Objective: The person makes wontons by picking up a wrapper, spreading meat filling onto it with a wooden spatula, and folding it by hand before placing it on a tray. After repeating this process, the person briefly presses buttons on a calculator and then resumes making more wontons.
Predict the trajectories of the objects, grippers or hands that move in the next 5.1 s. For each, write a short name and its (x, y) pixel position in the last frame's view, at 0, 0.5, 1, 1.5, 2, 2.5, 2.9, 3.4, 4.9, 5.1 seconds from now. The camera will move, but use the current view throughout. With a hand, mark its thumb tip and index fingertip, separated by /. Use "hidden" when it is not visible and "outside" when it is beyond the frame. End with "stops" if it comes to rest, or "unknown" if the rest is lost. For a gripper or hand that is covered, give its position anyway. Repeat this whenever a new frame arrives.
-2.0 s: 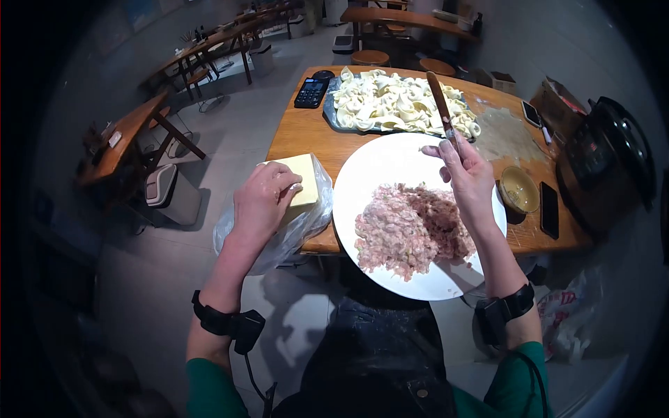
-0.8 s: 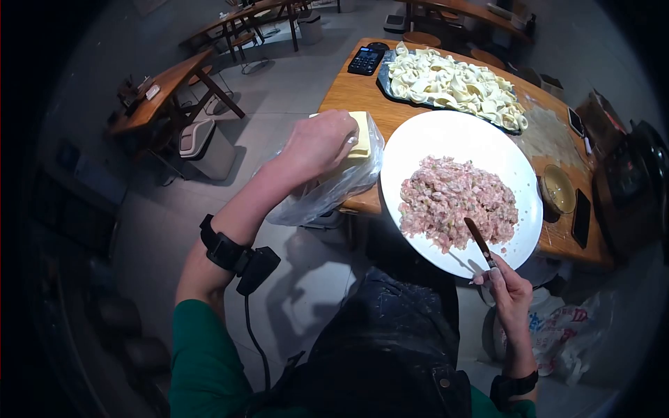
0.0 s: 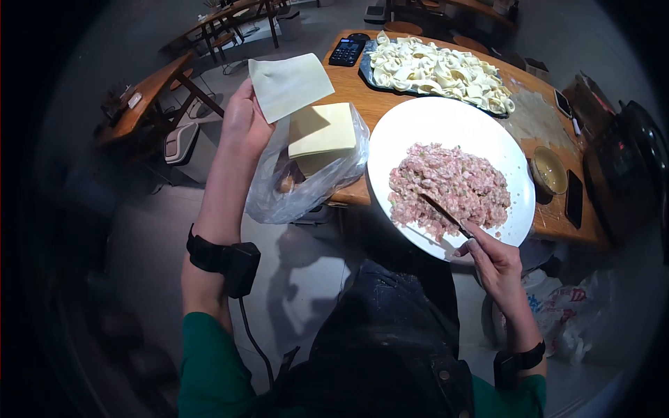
wooden spatula: (445, 215) (457, 231) (450, 239) (452, 241) (435, 277) (431, 277) (429, 267) (439, 255) (415, 263) (467, 225)
pale yellow wonton wrapper: (291, 86) (362, 249) (393, 268) (410, 265) (397, 271) (402, 266) (402, 266) (398, 264) (414, 277) (417, 277)
left hand: (251, 73)/(272, 69) (341, 234)/(360, 222) (377, 251)/(398, 247) (401, 241)/(423, 238) (380, 252)/(406, 250) (379, 254)/(406, 250) (380, 252)/(406, 249) (377, 249)/(402, 244) (404, 265)/(422, 264) (400, 261)/(421, 260)
right hand: (471, 245)/(465, 224) (490, 265)/(477, 244) (483, 273)/(470, 250) (479, 278)/(472, 253) (467, 304)/(462, 284) (467, 300)/(460, 283) (471, 292)/(460, 275) (475, 289)/(469, 267) (450, 274)/(450, 264) (470, 256)/(469, 255)

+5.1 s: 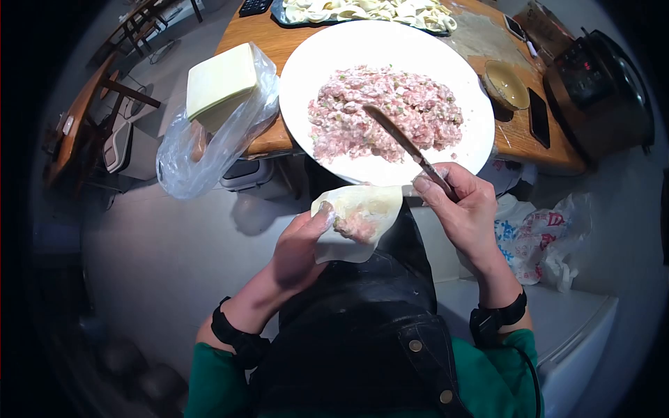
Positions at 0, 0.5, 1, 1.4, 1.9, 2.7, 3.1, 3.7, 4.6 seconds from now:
wooden spatula: (408, 146) (526, 124) (464, 89) (198, 193) (203, 189) (359, 184) (347, 162) (353, 163) (463, 84)
pale yellow wonton wrapper: (356, 222) (351, 219) (343, 220) (299, 233) (287, 227) (309, 190) (300, 162) (289, 146) (343, 140)
left hand: (329, 206)/(360, 200) (320, 199)/(348, 192) (312, 199)/(343, 199) (274, 225)/(297, 217) (261, 212)/(287, 200) (271, 176)/(306, 157) (249, 140)/(291, 111) (252, 131)/(286, 85) (339, 121)/(352, 115)
right hand: (419, 184)/(419, 184) (517, 143)/(510, 141) (455, 136)/(444, 120) (233, 167)/(200, 145) (225, 176)/(222, 148) (405, 201)/(393, 198) (385, 183)/(360, 144) (378, 179)/(347, 162) (493, 110)/(487, 114)

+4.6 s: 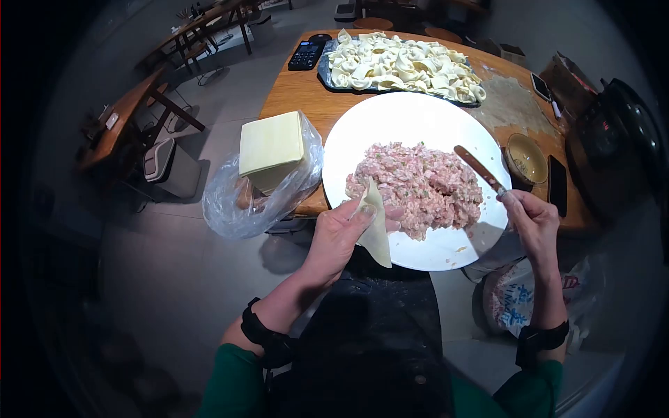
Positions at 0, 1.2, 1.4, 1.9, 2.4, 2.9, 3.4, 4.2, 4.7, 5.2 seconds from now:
wooden spatula: (482, 171) (348, 234) (337, 189) (424, 155) (437, 249) (442, 238) (426, 239) (383, 289) (399, 248) (438, 259)
pale yellow wonton wrapper: (373, 222) (370, 240) (358, 204) hidden hidden hidden hidden hidden hidden hidden
pale yellow wonton wrapper: (272, 142) (272, 142) (272, 142) (282, 140) (227, 103) (313, 257) (366, 275) (367, 276) (370, 239) (379, 226)
left hand: (371, 207)/(383, 199) (368, 237)/(375, 219) (344, 209)/(353, 184) (273, 145)/(273, 139) (199, 104)/(215, 98) (292, 244)/(313, 232) (350, 261)/(374, 255) (342, 269)/(370, 262) (341, 231)/(378, 218) (344, 228)/(372, 176)
right hand: (505, 197)/(501, 199) (396, 233)/(387, 217) (374, 199)/(386, 187) (448, 190)/(437, 171) (465, 277)/(457, 258) (470, 269)/(457, 250) (464, 275)/(450, 252) (417, 308)/(409, 292) (429, 280)/(422, 243) (442, 275)/(422, 258)

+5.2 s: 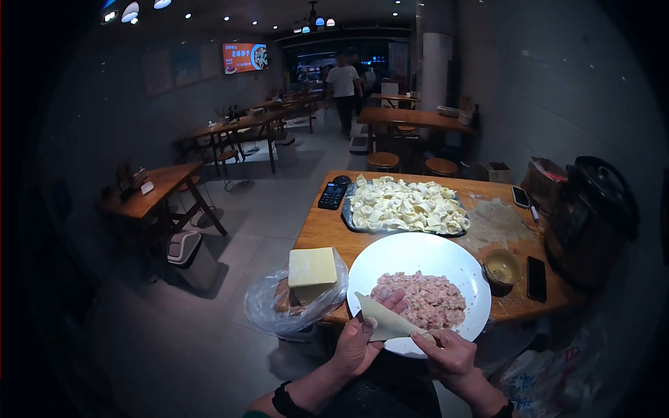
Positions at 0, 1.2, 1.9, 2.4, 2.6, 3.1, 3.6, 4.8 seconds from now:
wooden spatula: (426, 336) (425, 300) (439, 300) (424, 198) (426, 214) (444, 303) (443, 329) (429, 346)
pale yellow wonton wrapper: (389, 322) (398, 324) (404, 316) (401, 211) hidden hidden hidden hidden
pale yellow wonton wrapper: (311, 266) (311, 266) (311, 266) (311, 266) (311, 266) (318, 266) (298, 259) (386, 369)
left hand: (372, 315)/(385, 291) (397, 313)/(403, 305) (393, 307)/(400, 298) (358, 286)/(363, 268) (314, 278)/(315, 269) (307, 264)/(305, 260) (271, 258)/(294, 251) (375, 353)/(393, 353)
right hand: (431, 349)/(416, 334) (444, 316)/(442, 318) (421, 317)/(423, 304) (417, 224)/(421, 216) (430, 238)/(428, 227) (462, 321)/(456, 310) (468, 348)/(460, 334) (456, 360)/(442, 346)

